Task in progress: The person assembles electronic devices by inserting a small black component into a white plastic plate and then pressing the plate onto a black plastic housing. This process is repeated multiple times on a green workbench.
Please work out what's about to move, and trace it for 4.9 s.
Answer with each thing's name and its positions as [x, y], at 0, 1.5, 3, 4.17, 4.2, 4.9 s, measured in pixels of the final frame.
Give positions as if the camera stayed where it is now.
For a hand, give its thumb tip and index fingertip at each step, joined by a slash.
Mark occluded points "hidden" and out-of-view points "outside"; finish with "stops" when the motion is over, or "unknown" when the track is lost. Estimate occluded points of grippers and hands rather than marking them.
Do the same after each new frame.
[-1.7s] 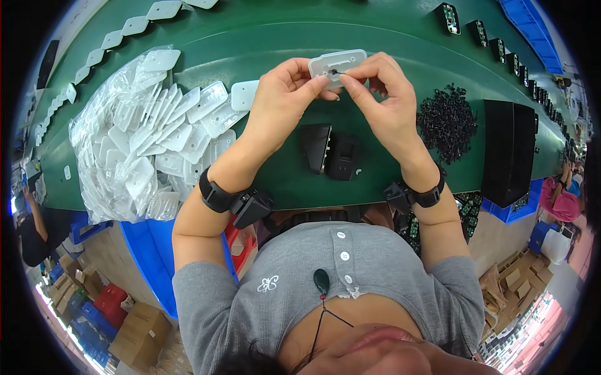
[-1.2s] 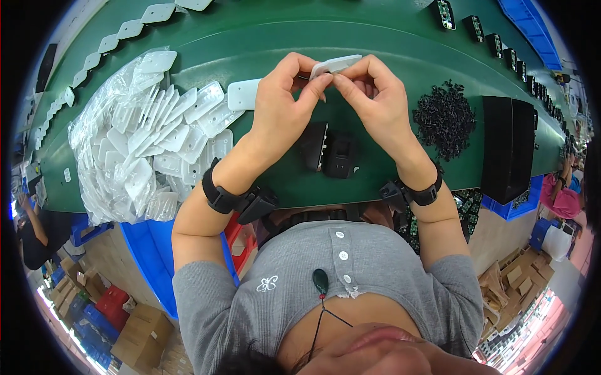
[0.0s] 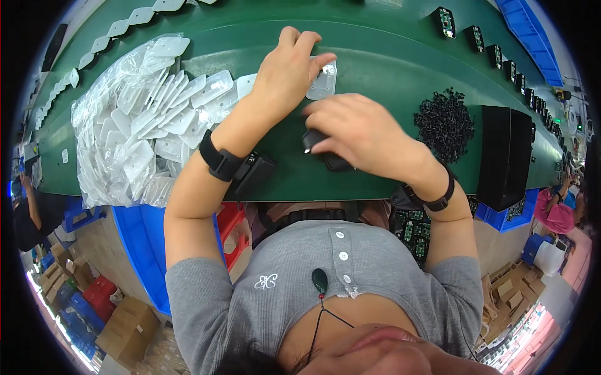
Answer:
white plastic plate: [322, 80] hidden outside hidden hidden outside
white plastic plate: [247, 86] [247, 86] [268, 80] [365, 93] [371, 93] [371, 75]
black plastic housing: [316, 142] [335, 82] outside hidden hidden outside
small black component: hidden hidden hidden [404, 83] [400, 84] [364, 76]
left hand: [328, 60]/[316, 44] [307, 100]/[326, 72] [264, 98]/[260, 78] [350, 88]/[362, 74] [356, 88]/[368, 75] [352, 80]/[350, 59]
right hand: [322, 142]/[320, 123] [352, 98]/[342, 73] outside [409, 86]/[413, 89] [405, 87]/[408, 90] [372, 83]/[377, 82]

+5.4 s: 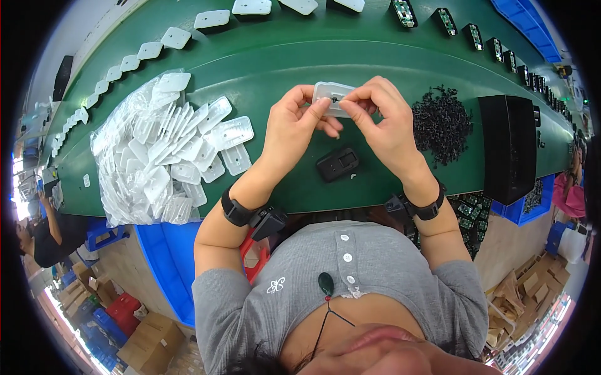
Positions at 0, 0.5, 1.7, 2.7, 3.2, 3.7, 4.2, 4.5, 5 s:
white plastic plate: [335, 99] [339, 93] [331, 89] [343, 78] [350, 71] [382, 16] hidden hidden hidden
white plastic plate: [230, 133] [230, 133] [230, 133] [230, 133] [230, 133] [230, 133] [237, 127] [265, 117] [327, 104]
black plastic housing: [404, 12] [404, 12] [391, 24] [329, 92] [334, 61] hidden hidden hidden hidden
small black component: [334, 99] hidden [329, 88] hidden hidden hidden hidden hidden hidden
left hand: [327, 100]/[329, 99] [331, 102]/[329, 104] [337, 96]/[327, 68] [299, 107]/[325, 87] [343, 87]/[330, 79] [233, 142]/[220, 115] [231, 135]/[223, 122] [250, 127]/[252, 108] [315, 103]/[320, 90]
right hand: [347, 103]/[353, 99] [341, 104]/[352, 104] [384, 17]/[388, 8] [350, 107]/[339, 86] [351, 74]/[352, 47] [386, 8]/[387, 1] [391, 4]/outside [432, 77]/[441, 74] [431, 90]/[435, 87]

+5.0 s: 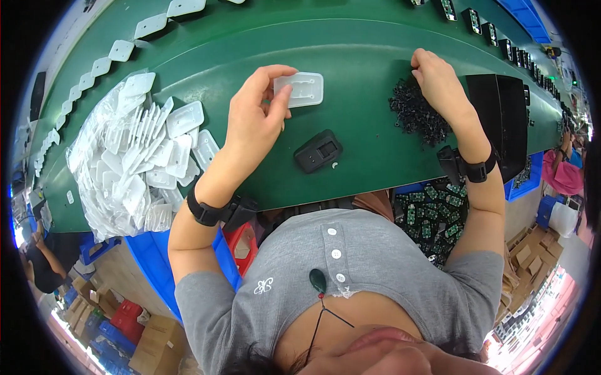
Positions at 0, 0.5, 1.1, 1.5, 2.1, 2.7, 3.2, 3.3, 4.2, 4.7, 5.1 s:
white plastic plate: [299, 90] [300, 90] [297, 82] [301, 73] [301, 87] [270, 95] [277, 87] [292, 80] hidden hidden [310, 57]
black plastic housing: hidden hidden outside outside outside [375, 18] [367, 41] [374, 53] [281, 85] [297, 79] [291, 47]
small black component: hidden [334, 68] [303, 85] [297, 80] [281, 86] [266, 92] [276, 83] [296, 76] hidden hidden hidden
left hand: [286, 90]/[291, 75] [295, 91]/[301, 80] [290, 89]/[291, 75] [292, 87]/[295, 82] [293, 90]/[292, 89] [256, 74]/[259, 75] [290, 109]/[270, 73] [288, 103]/[279, 69] [269, 109]/[283, 79] [286, 92]/[284, 64] [296, 86]/[282, 71]
right hand: [414, 67]/[418, 64] [338, 72]/[341, 64] [312, 86]/[314, 83] [308, 83]/[314, 81] [308, 89]/[320, 69] outside [369, 41]/[371, 20] [378, 59]/[379, 37] [317, 91]/[294, 73] [314, 73]/[300, 54] [321, 54]/[321, 28]

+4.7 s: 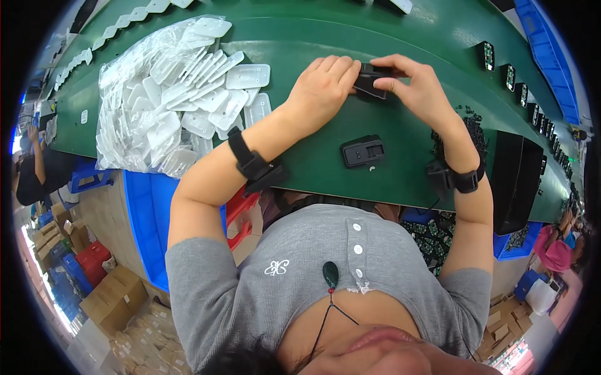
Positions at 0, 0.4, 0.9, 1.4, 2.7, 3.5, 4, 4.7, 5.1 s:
white plastic plate: hidden [388, 69] [427, 22] hidden [400, 2] stops
white plastic plate: [248, 76] [248, 76] [248, 76] [257, 77] [303, 85] [368, 82] [383, 69] [391, 81] [341, 77]
black plastic housing: [373, 81] [378, 53] hidden hidden [402, 15] stops
small black component: hidden hidden hidden hidden [393, 84] [380, 79] [372, 77] [376, 85] [334, 75]
left hand: [350, 90]/[360, 64] [365, 87]/[355, 69] [231, 89]/[228, 65] [238, 85]/[230, 66] [299, 83]/[287, 59] [364, 88]/[375, 82] [368, 79]/[369, 78] [372, 80]/[375, 82] [330, 56]/[331, 57]
right hand: [381, 82]/[375, 62] [396, 69]/[399, 47] [431, 15]/[429, 12] [463, 45]/[466, 36] [400, 79]/[398, 74] [385, 86]/[388, 85] [381, 84]/[386, 83] [381, 88]/[392, 86] [444, 34]/[464, 22]

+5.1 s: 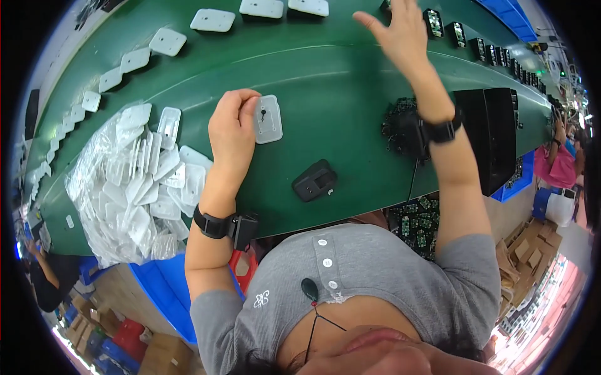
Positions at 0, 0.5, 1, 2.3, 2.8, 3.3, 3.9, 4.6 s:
white plastic plate: [267, 119] [280, 113] [288, 120] [281, 103] [350, 9] [340, 4] [332, 6] [332, 6]
white plastic plate: [168, 128] [168, 128] [168, 128] [168, 128] [168, 128] [176, 118] [246, 103] [285, 116]
black plastic housing: [386, 8] [367, 62] [311, 105] [288, 76] hidden hidden hidden hidden
left hand: [252, 97]/[254, 96] [287, 127]/[265, 94] [271, 129]/[282, 95] [293, 103]/[281, 93] [182, 127]/[159, 114] [177, 134]/[163, 112] [232, 117]/[238, 80] [280, 118]/[281, 106]
right hand: [364, 19]/outside [357, 63]/[365, 38] [325, 114]/[316, 90] [305, 93]/[300, 64] [361, 6]/outside outside [419, 85]/[424, 81] [344, 92]/[340, 85]

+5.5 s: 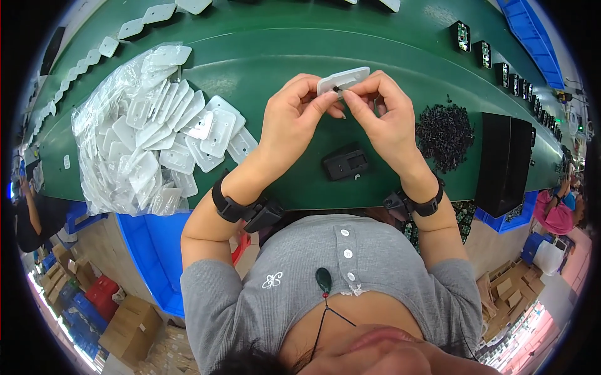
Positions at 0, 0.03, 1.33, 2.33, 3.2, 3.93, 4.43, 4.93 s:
white plastic plate: [343, 81] [344, 81] [286, 94] [318, 104] hidden hidden hidden [375, 53]
black plastic housing: [459, 36] [459, 36] [445, 25] [332, 92] [336, 95] [328, 93] [341, 88] [360, 41]
small black component: [336, 89] [336, 89] [284, 86] hidden hidden hidden hidden hidden
left hand: [332, 95]/[333, 93] [333, 95]/[333, 94] [279, 70]/[279, 63] [294, 105]/[316, 75] [304, 119]/[319, 86] [295, 111]/[317, 85] [321, 103]/[317, 77] [312, 117]/[292, 97]
right hand: [345, 98]/[352, 97] [345, 97]/[352, 97] [431, 23]/[446, 17] [344, 102]/[340, 78] [348, 107]/[335, 83] [343, 103]/[330, 82] [347, 87]/[336, 68] [371, 52]/[375, 26]

